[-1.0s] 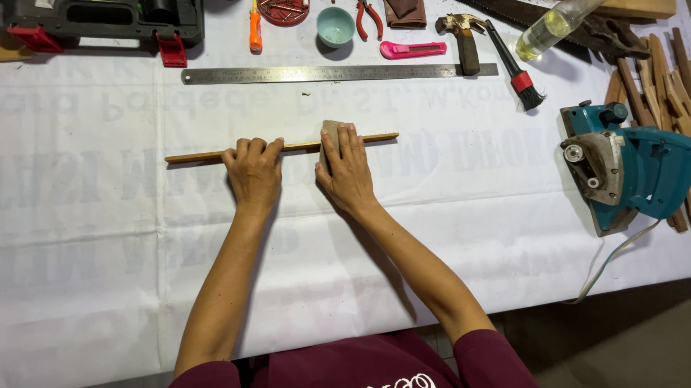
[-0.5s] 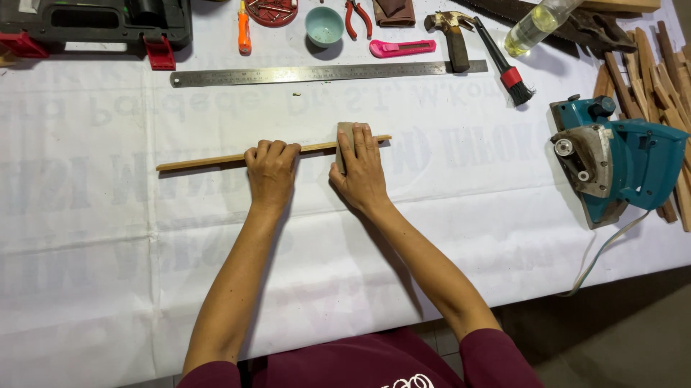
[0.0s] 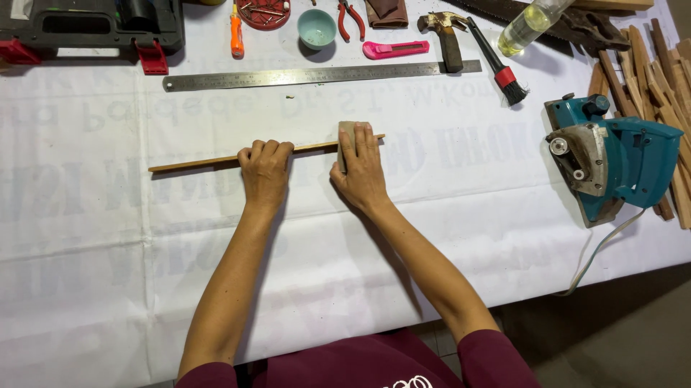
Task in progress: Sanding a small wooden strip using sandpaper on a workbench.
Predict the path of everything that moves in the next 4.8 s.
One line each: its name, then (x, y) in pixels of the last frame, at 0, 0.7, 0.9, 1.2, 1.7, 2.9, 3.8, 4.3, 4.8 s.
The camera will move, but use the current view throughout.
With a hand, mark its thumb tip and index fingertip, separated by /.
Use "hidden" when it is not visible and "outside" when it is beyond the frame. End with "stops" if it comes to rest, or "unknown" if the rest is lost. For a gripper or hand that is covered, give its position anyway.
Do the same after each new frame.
folded gray-brown sandpaper: (350, 143) (342, 150) (360, 148) (348, 152) (334, 152) (278, 166) (189, 175) (166, 181) (133, 190)
left hand: (282, 152)/(290, 150) (285, 153)/(289, 152) (286, 156)/(289, 153) (285, 159)/(289, 152) (285, 161)/(290, 154) (311, 176)/(295, 151) (236, 171)/(223, 154) (216, 176)/(203, 160) (191, 181)/(176, 168)
right hand: (337, 164)/(345, 129) (333, 173)/(335, 135) (352, 169)/(356, 133) (343, 174)/(343, 139) (329, 172)/(332, 138) (320, 176)/(311, 148) (280, 183)/(270, 155) (270, 184)/(257, 154) (259, 184)/(243, 157)

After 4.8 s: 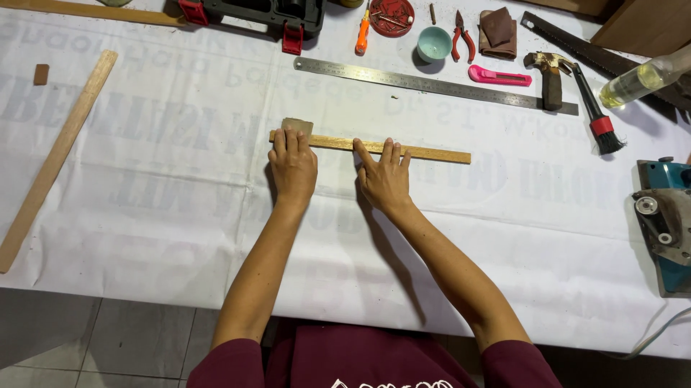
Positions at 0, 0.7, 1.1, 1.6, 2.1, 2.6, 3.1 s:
small wooden strip: (370, 148) (371, 149) (368, 147) (368, 147) (374, 147) (380, 148) (350, 137)
folded gray-brown sandpaper: (296, 136) (311, 141) (278, 136) (267, 140) (265, 188) stops
left hand: (308, 148)/(301, 133) (323, 152)/(318, 135) (299, 149)/(290, 131) (288, 157)/(282, 138) (320, 164)/(320, 162) (346, 148)/(351, 137) (310, 146)/(318, 131)
right hand: (363, 166)/(358, 138) (343, 162)/(350, 134) (334, 165)/(326, 135) (337, 162)/(323, 135) (370, 156)/(351, 137) (373, 155)/(358, 143) (347, 145)/(326, 134)

